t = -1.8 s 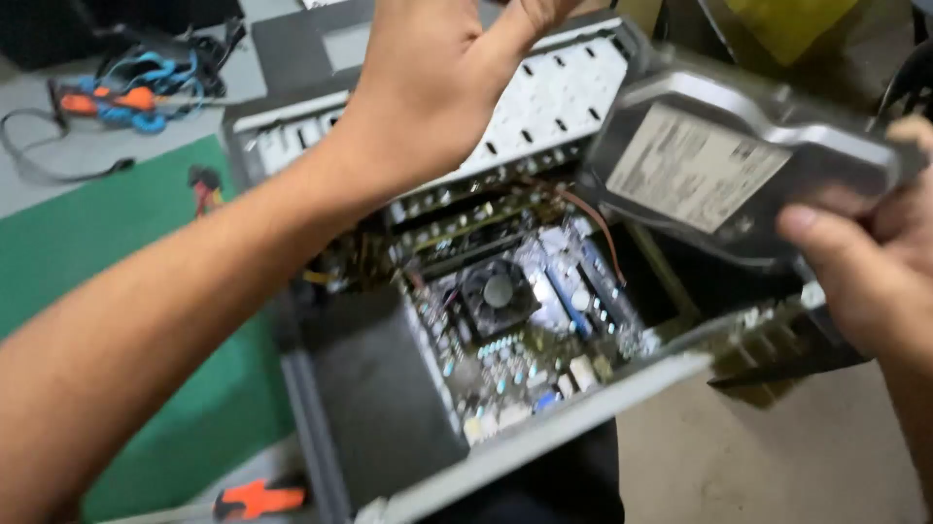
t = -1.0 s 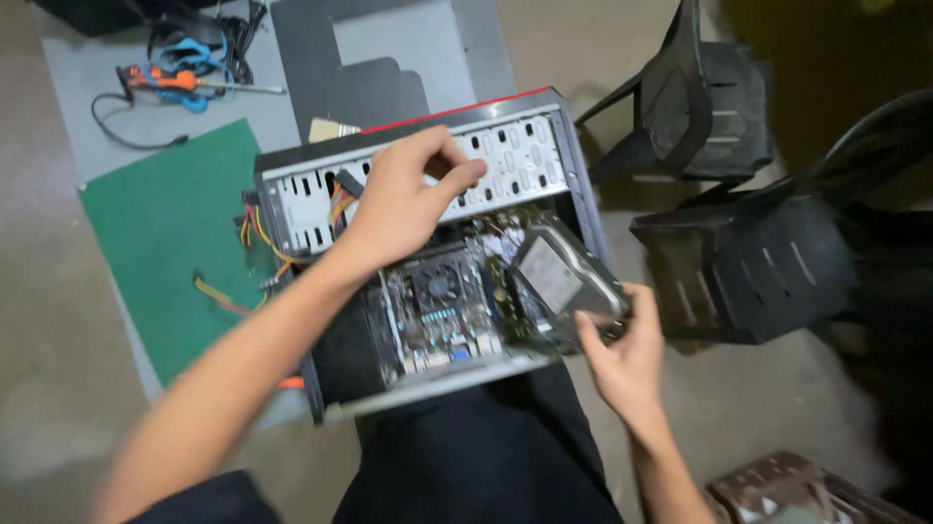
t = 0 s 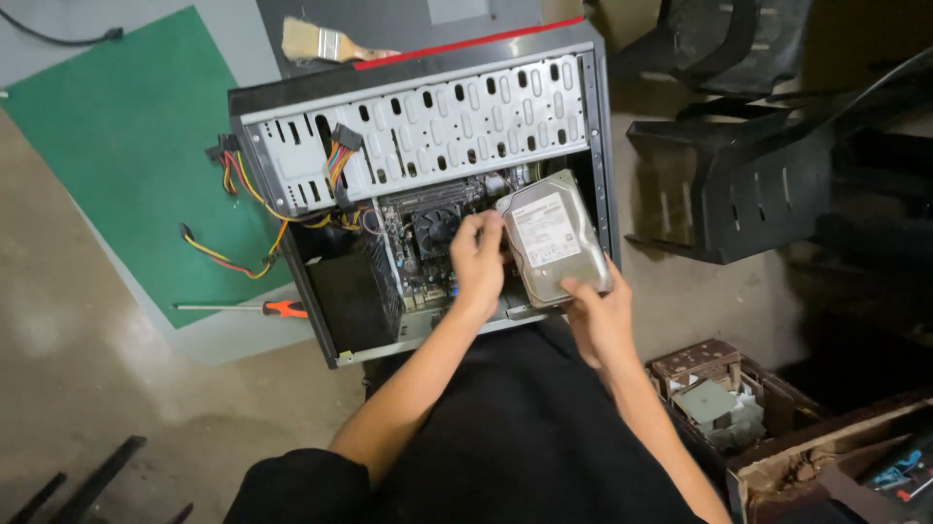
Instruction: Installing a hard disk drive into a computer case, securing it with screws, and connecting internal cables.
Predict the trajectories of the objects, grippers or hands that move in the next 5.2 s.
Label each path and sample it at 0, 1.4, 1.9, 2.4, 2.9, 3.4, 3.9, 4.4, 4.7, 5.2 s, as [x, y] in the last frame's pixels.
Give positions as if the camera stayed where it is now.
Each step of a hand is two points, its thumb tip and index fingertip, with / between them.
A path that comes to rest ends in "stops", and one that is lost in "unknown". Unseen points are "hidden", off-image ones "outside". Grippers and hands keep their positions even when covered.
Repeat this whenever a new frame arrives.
hard disk drive: [554, 240] [552, 193] stops
left hand: [498, 214]/[504, 223] [523, 162]/[529, 165] [521, 161]/[525, 159] [517, 154]/[513, 139] [513, 157]/[509, 145] [516, 156]/[513, 141] [515, 159]/[506, 140] [522, 163]/[513, 143] [533, 160]/[520, 139] [524, 157]/[510, 138]
right hand: [556, 275]/[578, 242] [552, 225]/[569, 186] [546, 219]/[563, 186] [545, 213]/[557, 181] [537, 211]/[556, 177] [541, 209]/[559, 175] [535, 216]/[558, 178] [538, 225]/[560, 190] [541, 217]/[561, 189] [538, 210]/[562, 179]

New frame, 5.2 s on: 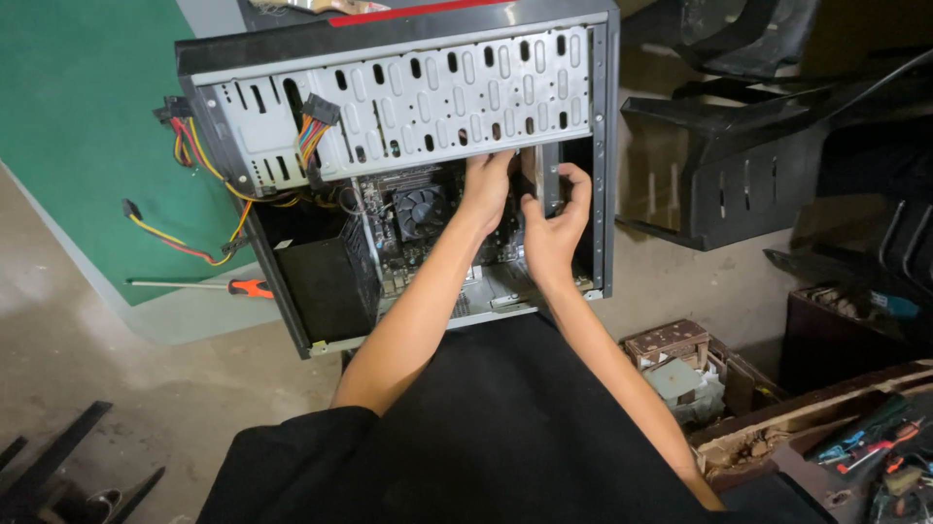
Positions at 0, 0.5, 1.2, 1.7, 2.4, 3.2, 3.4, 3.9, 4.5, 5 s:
hard disk drive: [542, 180] [534, 184] [539, 182] [538, 175] [540, 162] [541, 154] stops
left hand: [519, 137]/[504, 115] [515, 139]/[502, 122] [516, 135]/[500, 113] [512, 136]/[496, 116] [511, 133]/[498, 117] [508, 149]/[513, 163] [521, 191]/[528, 204] [551, 221]/[556, 227] [562, 158]/[501, 130] [562, 150]/[516, 124]
right hand: [530, 199]/[560, 168] [526, 198]/[552, 170] [532, 193]/[555, 169] [531, 180]/[556, 157] [521, 148]/[552, 114] [518, 160]/[557, 127] [518, 233]/[555, 181] [548, 246]/[551, 240] [598, 240]/[603, 237] [591, 181]/[597, 181]

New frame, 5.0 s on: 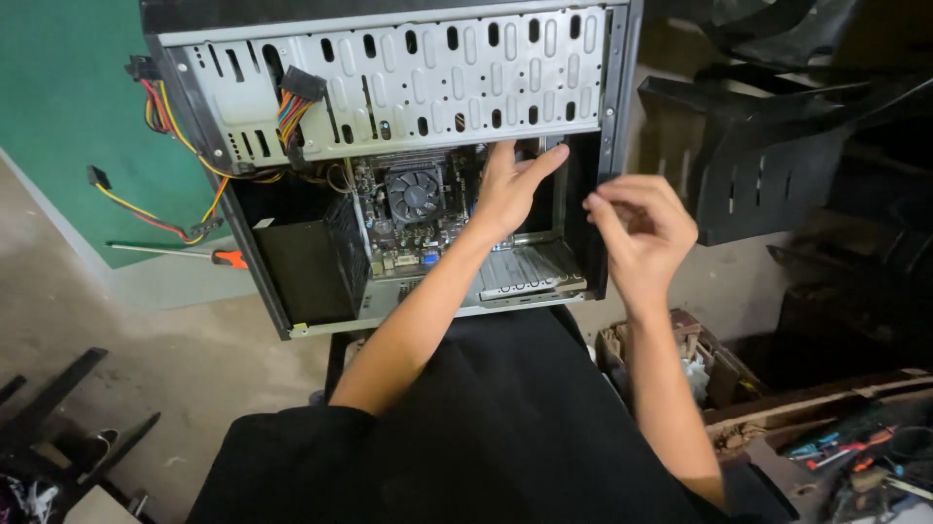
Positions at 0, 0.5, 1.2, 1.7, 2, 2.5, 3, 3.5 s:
orange and black screwdriver: [206, 256] [206, 256] [206, 256] [206, 256] [206, 256] [206, 256] [180, 251] [425, 161]
left hand: [567, 147]/[522, 110] [561, 147]/[555, 122] [561, 147]/[560, 119] [561, 149]/[551, 108] [559, 151]/[550, 113] [565, 155]/[542, 118] [551, 127]/[534, 99] [562, 126]/[561, 86]
right hand: [594, 188]/[600, 188] [570, 86]/[570, 79] [574, 86]/[580, 81] [569, 82]/[571, 86] [575, 75]/[571, 89] [247, 285]/[243, 288] [253, 260]/[257, 264] [469, 209]/[488, 164]

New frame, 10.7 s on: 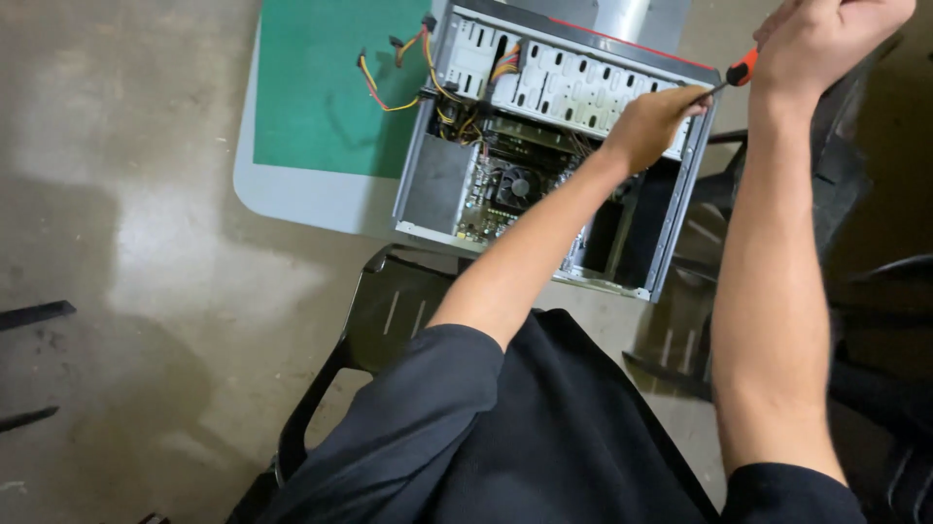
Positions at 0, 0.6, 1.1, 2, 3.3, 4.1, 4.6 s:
orange and black screwdriver: hidden [718, 73] [777, 42] [354, 90] [393, 108] stops
wooden paintbrush: hidden hidden outside outside [516, 12] outside [451, 31]
multicolored power cable with wide black connector: [513, 57] [513, 57] [513, 57] [513, 57] [513, 57] [445, 93] [440, 101]
left hand: [696, 111]/[706, 107] [666, 125]/[672, 126] [659, 76]/[679, 58] [342, 152]/[335, 149] [508, 89]/[485, 48] [427, 94]/[425, 91] [434, 109]/[419, 103]

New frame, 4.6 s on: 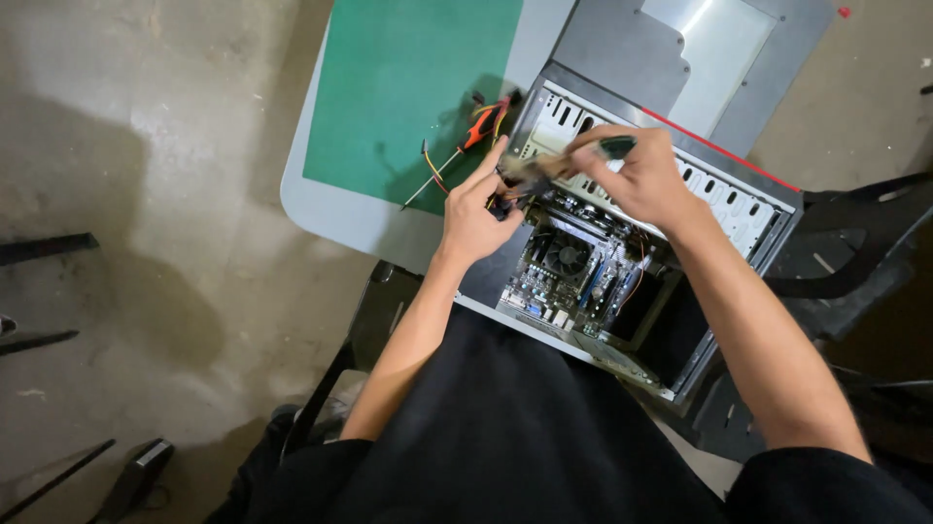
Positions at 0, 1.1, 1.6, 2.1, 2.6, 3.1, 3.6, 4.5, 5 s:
wooden paintbrush: [554, 164] [590, 131] [590, 178] [596, 177] [595, 178] [596, 175] stops
multicolored power cable with wide black connector: [518, 191] [535, 167] [535, 167] [541, 156] stops
right hand: [570, 148]/[567, 148] [609, 117]/[603, 117] [616, 178]/[608, 168] [625, 181]/[624, 173] [623, 183]/[621, 174] [623, 181]/[623, 173] [624, 179]/[623, 173] stops

